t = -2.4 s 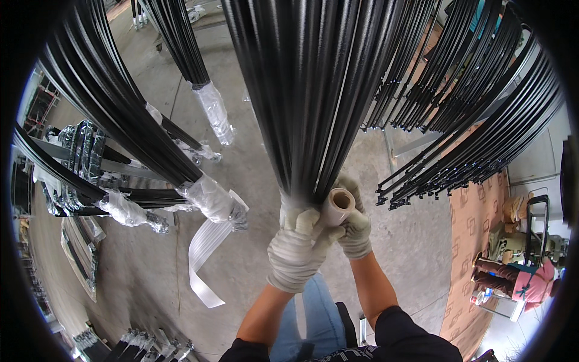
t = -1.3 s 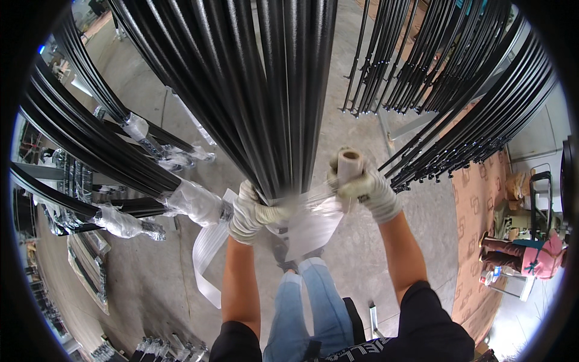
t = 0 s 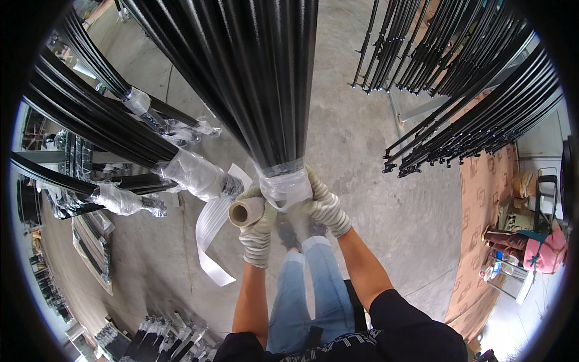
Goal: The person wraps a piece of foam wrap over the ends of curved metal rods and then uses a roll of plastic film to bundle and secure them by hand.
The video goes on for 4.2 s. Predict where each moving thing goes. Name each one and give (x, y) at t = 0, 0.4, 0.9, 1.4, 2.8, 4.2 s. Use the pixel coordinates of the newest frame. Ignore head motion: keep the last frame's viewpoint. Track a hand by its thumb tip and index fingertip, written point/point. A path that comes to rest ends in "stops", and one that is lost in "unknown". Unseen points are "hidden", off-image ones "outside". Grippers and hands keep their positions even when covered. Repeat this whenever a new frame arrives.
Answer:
roll of clear plastic film: (246, 212) (231, 209) (318, 224) (300, 220) (345, 166) (308, 230)
bundle of curved black metal rods: (258, 86) (265, 97) (246, 100) (210, 71) (189, 65) (187, 89)
white foam wrap piece: (286, 187) (292, 200) (297, 197) (302, 176) (307, 159) (294, 180)
left hand: (272, 204)/(258, 190) (257, 210)/(243, 192) (318, 235)/(292, 212) (317, 224)/(297, 201) (305, 168)/(294, 140) (316, 181)/(306, 188)
right hand: (293, 212)/(298, 160) (315, 201)/(314, 190) (316, 196)/(319, 185) (341, 196)/(338, 174) (327, 179)/(334, 156) (290, 241)/(302, 217)

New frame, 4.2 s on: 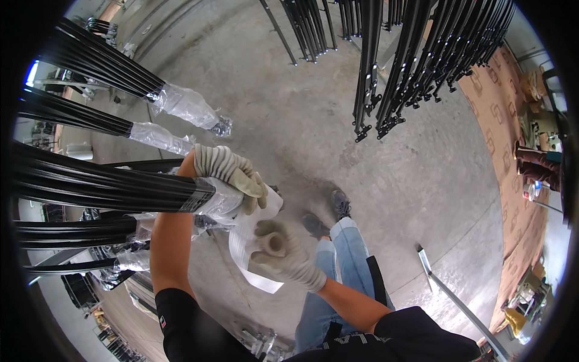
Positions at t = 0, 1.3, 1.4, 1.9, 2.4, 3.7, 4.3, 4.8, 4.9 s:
roll of clear plastic film: (271, 243) (300, 235) (314, 215) (226, 163) hidden (322, 235) (230, 179) (223, 198) (221, 201)
bundle of curved black metal rods: (113, 184) (109, 185) (108, 186) (151, 154) (151, 154) (151, 154) (126, 205) (114, 228) (114, 228)
white foam wrap piece: (237, 203) (233, 203) (235, 206) (252, 212) (252, 212) (252, 212) (261, 211) (243, 226) (243, 226)
left hand: (257, 196)/(253, 204) (261, 204)/(250, 209) (258, 202)/(248, 208) (218, 172)/(218, 164) (221, 193)/(226, 186) (263, 230)/(241, 203) (249, 231)/(253, 199) (244, 227)/(239, 215) (248, 229)/(239, 216)
right hand: (256, 258)/(262, 232) (284, 258)/(284, 227) (298, 242)/(295, 215) (220, 170)/(220, 168) (233, 170)/(231, 164) (308, 249)/(308, 223) (237, 187)/(230, 177) (234, 219)/(216, 210) (238, 219)/(223, 206)

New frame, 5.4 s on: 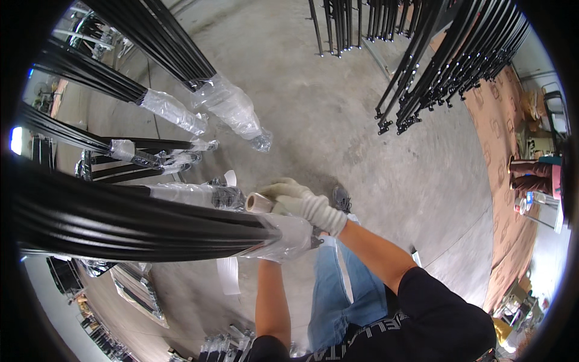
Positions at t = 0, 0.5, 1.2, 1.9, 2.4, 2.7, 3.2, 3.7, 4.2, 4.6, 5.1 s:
roll of clear plastic film: (258, 204) (254, 245) (329, 238) (255, 195) (275, 214) (287, 224) (307, 242) (361, 238) (374, 177) (357, 201) (333, 230)
bundle of curved black metal rods: (145, 226) (175, 130) (178, 164) (124, 209) (124, 209) (125, 210) (172, 128) (286, 32) (312, 20) (197, 132) (136, 192)
white foam wrap piece: (286, 238) (271, 210) (294, 202) (247, 220) (247, 220) (245, 223) (279, 194) (326, 200) (345, 186) (312, 214) (278, 226)
left hand: (278, 223)/(260, 211) (277, 239)/(265, 229) (299, 219)/(291, 198) (269, 232)/(264, 216) (259, 215)/(268, 206) (255, 231)/(258, 220) (318, 241)/(304, 233) (336, 238)/(323, 219) (348, 206)/(345, 185) (310, 231)/(310, 217) (303, 223)/(305, 213)
right hand: (280, 203)/(270, 193) (278, 220)/(280, 187) (314, 255)/(315, 234) (258, 210)/(241, 202) (282, 204)/(268, 182) (276, 234)/(268, 199) (297, 210)/(300, 177) (354, 239)/(351, 222) (366, 180)/(361, 167) (295, 207)/(287, 199) (285, 218)/(276, 212)

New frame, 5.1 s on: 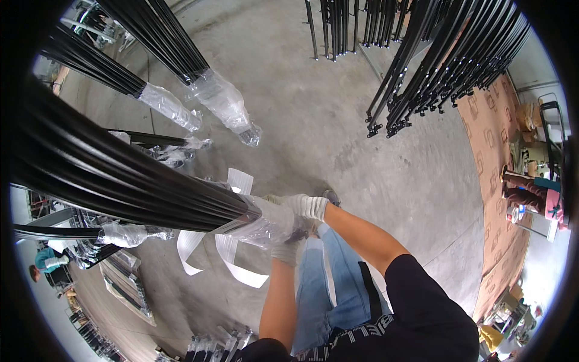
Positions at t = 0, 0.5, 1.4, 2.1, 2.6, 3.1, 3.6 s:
roll of clear plastic film: (322, 229) (297, 255) (325, 257) (314, 253) (310, 275) (297, 194) (313, 180)
bundle of curved black metal rods: (131, 181) (126, 203) (295, 36) (174, 68) (180, 48) outside (245, 47)
white foam wrap piece: (269, 224) (253, 233) (323, 188) (308, 181) (321, 177) (346, 163) (323, 171)
left hand: (293, 222)/(296, 212) (291, 261)/(283, 240) (319, 264)/(307, 248) (314, 260)/(282, 248) (307, 271)/(293, 263) (296, 203)/(302, 187) (307, 182)/(307, 179)
right hand: (275, 215)/(267, 209) (300, 209)/(291, 210) (321, 204)/(318, 202) (331, 253)/(317, 237) (319, 210)/(313, 191) (347, 209)/(336, 194) (307, 178)/(296, 182)

